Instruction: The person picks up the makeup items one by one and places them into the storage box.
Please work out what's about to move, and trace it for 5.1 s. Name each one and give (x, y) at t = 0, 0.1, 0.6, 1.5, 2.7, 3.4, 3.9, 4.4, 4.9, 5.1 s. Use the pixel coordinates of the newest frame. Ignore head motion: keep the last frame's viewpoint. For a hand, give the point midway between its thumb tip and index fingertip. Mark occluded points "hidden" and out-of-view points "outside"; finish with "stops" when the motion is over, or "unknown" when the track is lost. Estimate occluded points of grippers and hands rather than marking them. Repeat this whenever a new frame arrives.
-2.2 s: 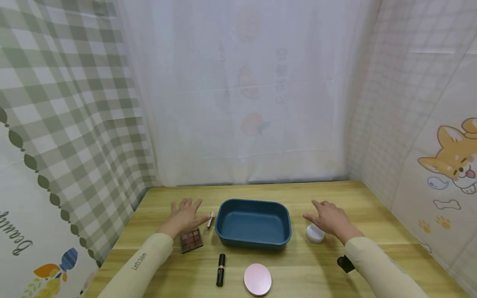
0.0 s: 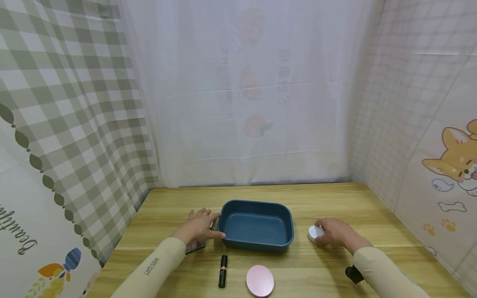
small white round jar: (317, 234) (316, 234) (314, 230) (303, 208) (279, 210) (274, 216) (273, 218) (274, 223) stops
right hand: (322, 236) (321, 236) (319, 231) (307, 210) (282, 211) (278, 216) stops

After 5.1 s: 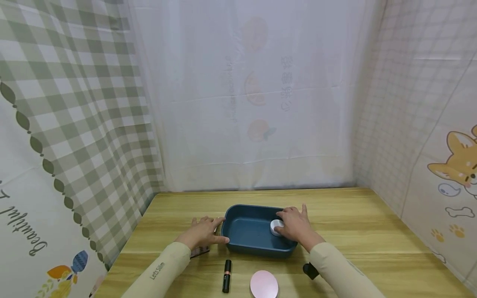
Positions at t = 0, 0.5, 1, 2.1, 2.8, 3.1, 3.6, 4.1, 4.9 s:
pink round compact: (264, 285) (264, 285) (264, 285) (264, 285) (262, 285) (262, 285) (259, 281) (256, 267) (269, 230)
right hand: (281, 223) (281, 226) (272, 232) (260, 270) (263, 290) (263, 291) (258, 285) (257, 269) (274, 234)

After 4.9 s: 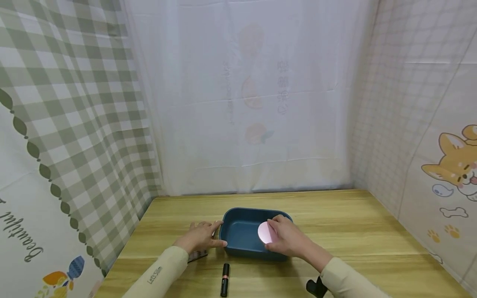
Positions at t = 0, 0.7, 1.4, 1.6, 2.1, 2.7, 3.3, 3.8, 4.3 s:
pink round compact: (267, 233) (272, 238) (272, 243) (272, 243) (273, 244) (277, 244) stops
right hand: (271, 237) (277, 245) (280, 248) (280, 248) (278, 243) (286, 230) (297, 228) stops

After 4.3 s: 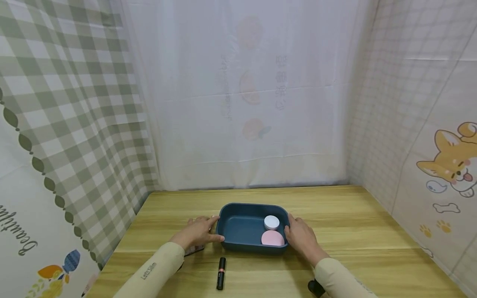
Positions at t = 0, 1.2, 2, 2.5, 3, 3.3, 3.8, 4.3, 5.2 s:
square eyeshadow palette: (194, 250) (194, 250) (193, 244) (194, 242) (194, 242) (193, 239) (193, 226) (202, 214) (225, 212)
left hand: (226, 230) (203, 229) (197, 243) (199, 244) (199, 245) (198, 242) (197, 230) (206, 216) (230, 214)

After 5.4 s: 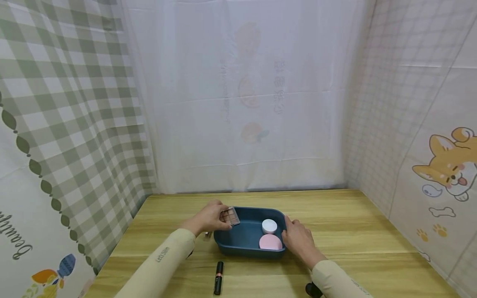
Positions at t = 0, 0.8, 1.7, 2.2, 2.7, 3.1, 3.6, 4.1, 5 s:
square eyeshadow palette: (230, 217) (248, 232) (250, 239) stops
small silver cosmetic tube: (207, 234) (207, 234) (207, 234) (207, 234) (207, 234) (207, 234) (207, 234) (209, 226) (202, 223)
left hand: (234, 221) (251, 238) (255, 243) (254, 233) (237, 220) (222, 215) (210, 217) (212, 224) (204, 228)

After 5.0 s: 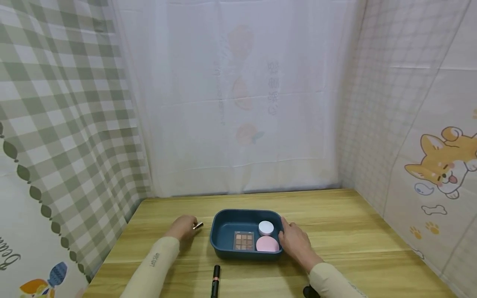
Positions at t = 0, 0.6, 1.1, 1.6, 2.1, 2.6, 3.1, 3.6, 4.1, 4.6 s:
small silver cosmetic tube: (198, 227) (206, 216) (213, 219) (215, 219) (217, 221) (219, 235) (221, 235) (222, 240) stops
left hand: (200, 231) (208, 222) (216, 224) (218, 225) (223, 225) (223, 228) (226, 230) (225, 227) (213, 229) (204, 242)

